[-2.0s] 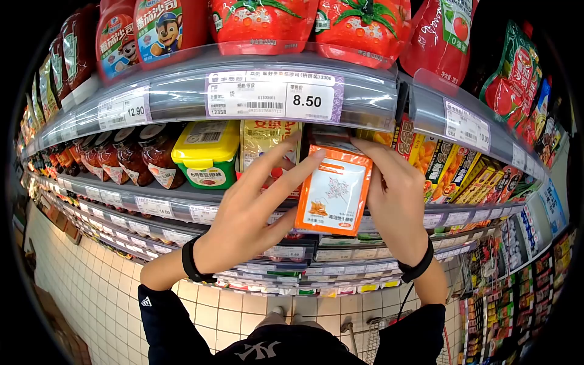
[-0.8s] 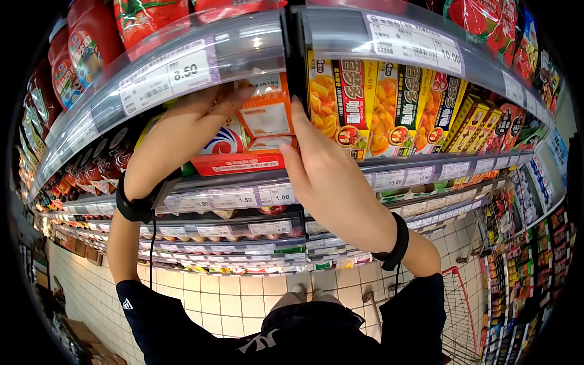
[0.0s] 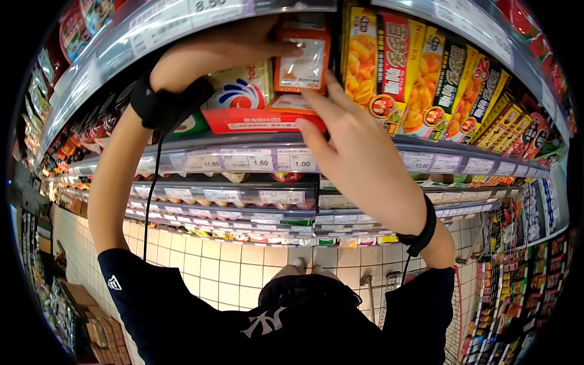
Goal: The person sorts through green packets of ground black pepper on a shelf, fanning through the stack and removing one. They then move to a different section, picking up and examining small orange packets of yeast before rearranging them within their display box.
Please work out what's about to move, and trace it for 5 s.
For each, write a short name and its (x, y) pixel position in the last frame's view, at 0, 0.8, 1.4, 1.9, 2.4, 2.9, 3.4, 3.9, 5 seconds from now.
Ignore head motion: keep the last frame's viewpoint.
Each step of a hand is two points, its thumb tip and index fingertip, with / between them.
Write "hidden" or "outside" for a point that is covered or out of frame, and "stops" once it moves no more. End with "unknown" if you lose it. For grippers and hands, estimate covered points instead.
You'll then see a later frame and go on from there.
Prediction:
stack of orange yeast packets: (302, 61) (299, 62) (281, 80) (285, 62) (293, 72) (301, 70) (302, 63) (303, 65) (296, 58)
left hand: (270, 33)/(284, 8) (230, 30)/(245, 18) (242, 62)/(249, 59) (268, 39)/(272, 34) (263, 39)/(266, 25) (287, 87)/(292, 61) (291, 49)/(281, 33) (282, 61)/(290, 42) (278, 41)/(290, 28)
right hand: (305, 121)/(311, 89) (327, 129)/(326, 102) (308, 110)/(303, 97) (303, 111)/(311, 85) (307, 127)/(333, 64) (317, 95)/(316, 77) (318, 122)/(319, 83) (314, 115)/(318, 111) (312, 83)/(317, 50)

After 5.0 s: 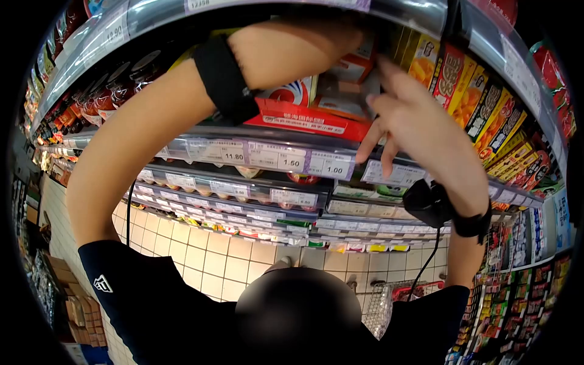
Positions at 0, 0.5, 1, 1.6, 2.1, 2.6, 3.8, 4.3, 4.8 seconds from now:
stack of orange yeast packets: (352, 62) (351, 68) hidden hidden hidden (356, 79) (355, 56) (355, 46) hidden
left hand: (336, 40)/(348, 30) (335, 45)/(336, 41) (326, 60)/(330, 49) (333, 61)/(324, 39) (341, 96)/(320, 71) (328, 67)/(335, 60) (323, 68)/(343, 57) (324, 61)/(331, 52) (325, 56)/(321, 52)
right hand: (372, 93)/(370, 59) (369, 72)/(365, 41) (353, 64)/(357, 38) (350, 30)/(364, 23) (354, 63)/(359, 48) (370, 55)/(352, 45) (350, 108)/(357, 96) (352, 107)/(351, 98) (352, 93)/(358, 63)

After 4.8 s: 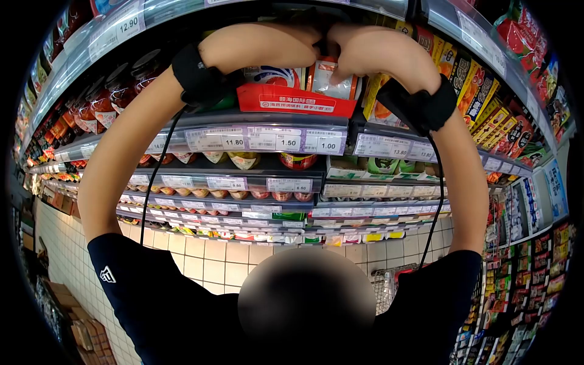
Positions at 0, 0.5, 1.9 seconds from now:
single orange yeast packet: (332, 80) (327, 58) (333, 57)
left hand: (310, 47)/(306, 45) (311, 45)/(319, 32) (156, 160)/(174, 125)
right hand: (337, 77)/(340, 52) (337, 40)/(331, 17) (330, 24)/(326, 12)

